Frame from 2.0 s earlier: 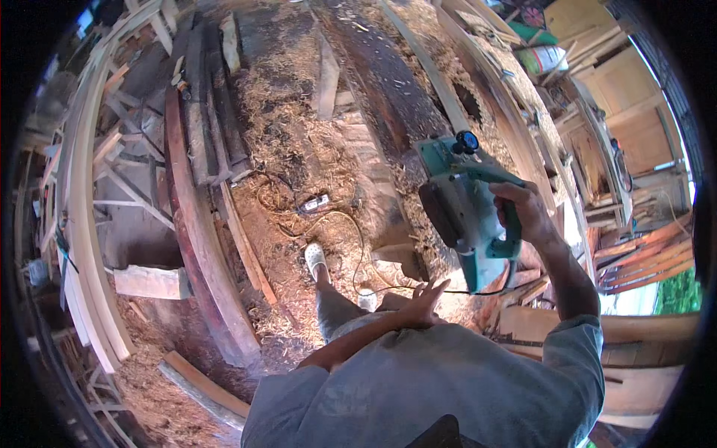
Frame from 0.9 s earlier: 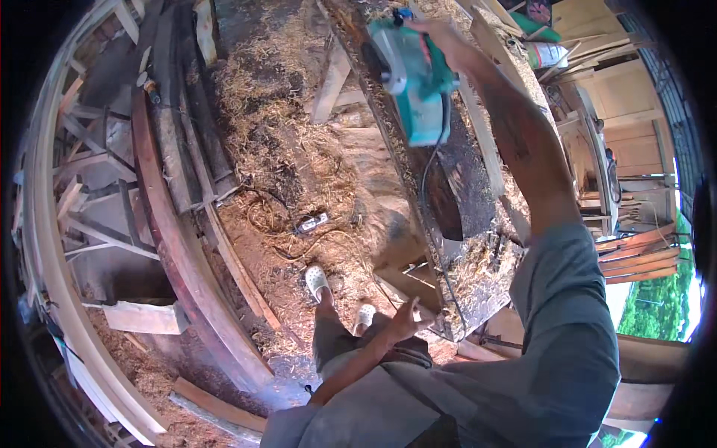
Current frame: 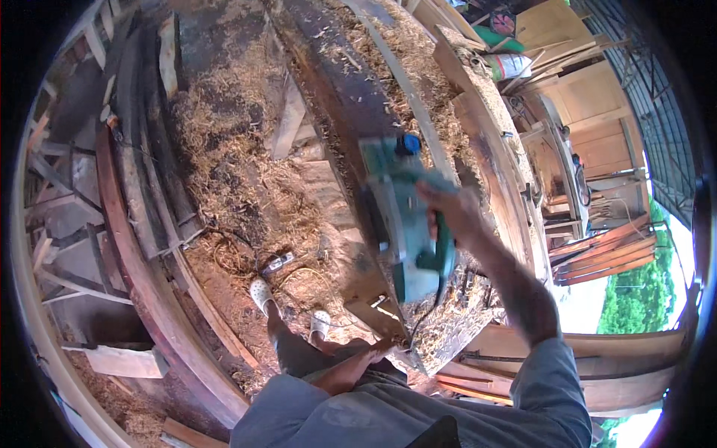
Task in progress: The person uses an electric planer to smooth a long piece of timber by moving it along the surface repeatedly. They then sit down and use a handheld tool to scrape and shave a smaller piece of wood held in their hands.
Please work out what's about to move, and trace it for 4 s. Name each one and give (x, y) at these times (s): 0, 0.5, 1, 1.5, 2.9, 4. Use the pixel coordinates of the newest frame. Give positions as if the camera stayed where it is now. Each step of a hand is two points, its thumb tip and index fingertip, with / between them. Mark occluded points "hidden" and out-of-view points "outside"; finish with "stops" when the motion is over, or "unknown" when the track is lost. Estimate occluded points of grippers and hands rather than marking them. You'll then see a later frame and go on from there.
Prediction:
green electric planer: (406, 218) (316, 41) (391, 163) (375, 110) (327, 36) (391, 124)
black power cord: (412, 334) (291, 178) hidden hidden hidden (334, 161)
left hand: (410, 358)/(410, 342) (266, 289)/(254, 271) (267, 271)/(258, 255) (389, 84)/(386, 78) (350, 27)/(351, 25) (163, 173)/(160, 176)
right hand: (421, 186)/(427, 203) outside/(324, 10) (401, 143)/(401, 151) (369, 112)/(376, 123) (331, 30)/(337, 44) (408, 122)/(417, 139)

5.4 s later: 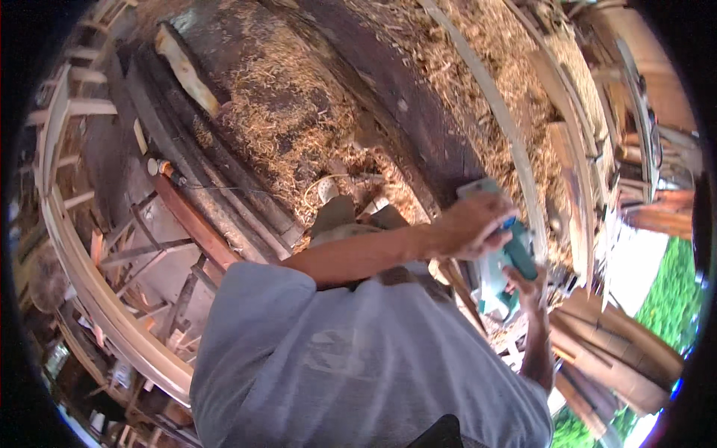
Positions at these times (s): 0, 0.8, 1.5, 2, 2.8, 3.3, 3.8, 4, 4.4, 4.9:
green electric planer: (502, 249) (396, 91) outside (476, 191) (456, 152) (464, 155) (456, 151) (456, 148) (475, 174) (478, 171)
left hand: (506, 236)/(515, 211) (401, 27)/(401, 28) outside (477, 179)/(481, 166) (473, 135)/(487, 123) (486, 137)/(496, 121) (479, 114)/(486, 100) (490, 113)/(496, 102) (496, 139)/(502, 122) (332, 185)/(332, 176)
right hand: (505, 271)/(508, 271) (394, 95)/(408, 101) outside (464, 226)/(478, 227) (461, 193)/(478, 200) (482, 182)/(493, 190) (474, 171)/(482, 178) (477, 183)/(486, 193) (486, 192)/(499, 201) (504, 194)/(508, 196)

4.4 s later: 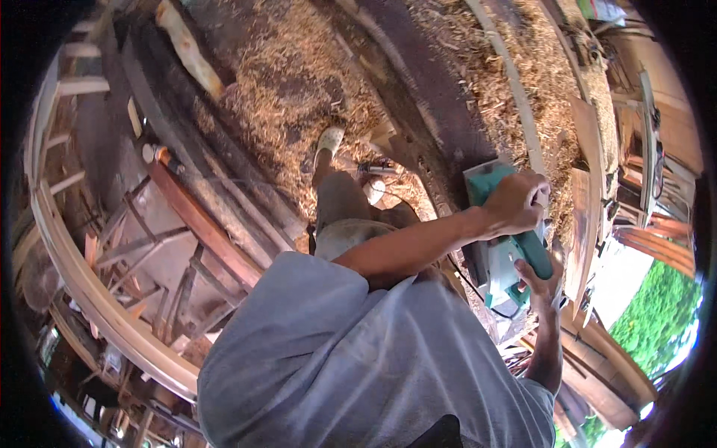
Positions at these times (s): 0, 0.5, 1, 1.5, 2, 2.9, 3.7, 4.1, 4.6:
green electric planer: (510, 235) (509, 224) hidden hidden hidden (494, 283) (464, 161) (364, 12) outside
black power cord: (465, 278) (465, 278) (417, 220) (426, 227) (426, 227) (426, 227) (426, 227) hidden hidden
white power strip: (379, 169) (379, 169) (379, 169) (379, 165) (367, 161) (373, 171) stops
left hand: (537, 206)/(545, 189) (354, 205)/(355, 196) (397, 191)/(398, 187) (400, 167)/(398, 160) (379, 174)/(377, 160) (317, 222)/(315, 213) (463, 81)/(468, 69) outside outside
right hand: (519, 259)/(524, 260) (531, 257)/(532, 255) (435, 180)/(439, 180) (351, 133)/(355, 132) (506, 218)/(508, 218) (501, 298)/(509, 295) (457, 154)/(463, 157) outside outside

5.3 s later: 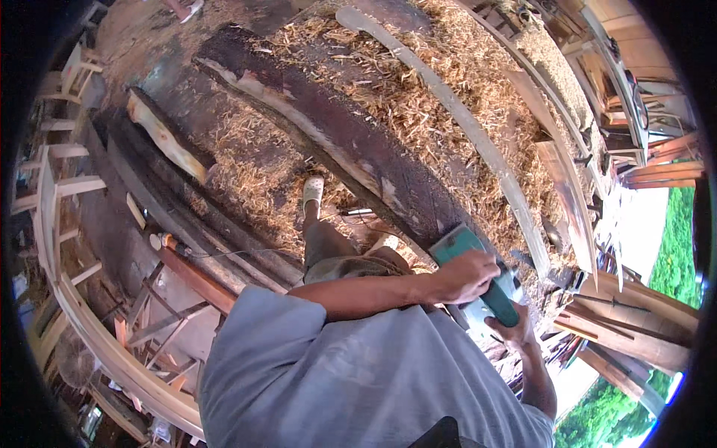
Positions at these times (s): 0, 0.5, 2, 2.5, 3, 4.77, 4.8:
green electric planer: (479, 282) (402, 191) (477, 278) (479, 277) (328, 122) (515, 347) (513, 346)
left hand: (486, 283)/(493, 277) (402, 167)/(404, 141) (478, 279)/(492, 269) (480, 283)/(492, 275) (313, 98)/(321, 85) (512, 350)/(521, 348) (512, 351)/(522, 349)
right hand: (486, 320)/(492, 312) (410, 232)/(424, 225) (481, 318)/(490, 308) (480, 322)/(491, 314) (319, 152)/(343, 149) (513, 378)/(522, 372) (512, 379)/(522, 373)

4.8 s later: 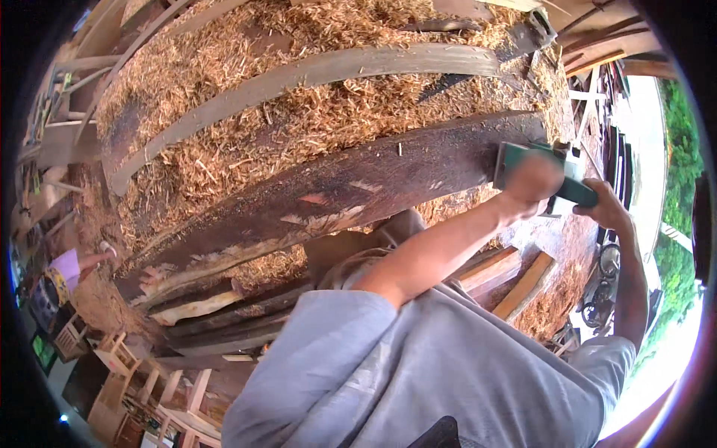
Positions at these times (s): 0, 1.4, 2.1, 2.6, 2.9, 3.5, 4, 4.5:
green electric planer: (542, 177) (134, 289) (282, 237) (558, 161) (557, 163) (477, 183) (285, 237) (147, 298)
left hand: (545, 187)/(553, 175) (211, 361)/(203, 361) (252, 248)/(242, 230) (564, 170)/(567, 157) (563, 170)/(568, 154) (467, 196)/(474, 183) (273, 245)/(257, 234) (139, 304)/(125, 304)
right hand: (576, 213)/(582, 194) (119, 307)/(104, 306) (301, 278)/(316, 247) (586, 187)/(590, 173) (584, 193)/(589, 177) (515, 229)/(519, 204) (326, 289)/(345, 255) (152, 316)/(152, 298)

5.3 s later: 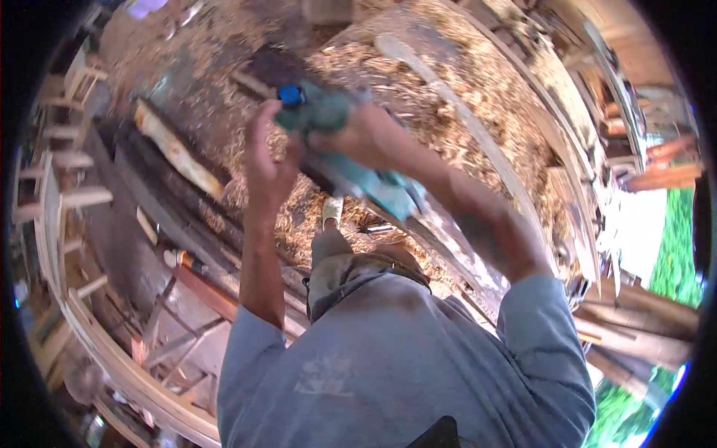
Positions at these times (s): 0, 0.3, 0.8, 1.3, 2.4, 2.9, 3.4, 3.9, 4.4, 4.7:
green electric planer: (345, 146) (495, 269) (517, 292) (403, 162) (481, 226) (543, 338) (548, 336) (506, 286) (548, 330) (551, 340)
left hand: (297, 131)/(279, 104) (495, 268)/(510, 259) (519, 294)/(528, 287) (368, 133)/(356, 96) (465, 207)/(481, 190) (540, 343)/(549, 340) (544, 343)/(554, 338) (491, 251)/(495, 247) (540, 332)/(545, 330) (553, 349)/(555, 346)
right hand: (315, 137)/(312, 116) (499, 304)/(504, 295) (520, 325)/(528, 317) (396, 167)/(410, 159) (479, 253)/(485, 242) (544, 361)/(549, 357) (548, 360)/(554, 354) (514, 306)/(514, 302) (545, 349)/(545, 350) (556, 359)/(557, 363)

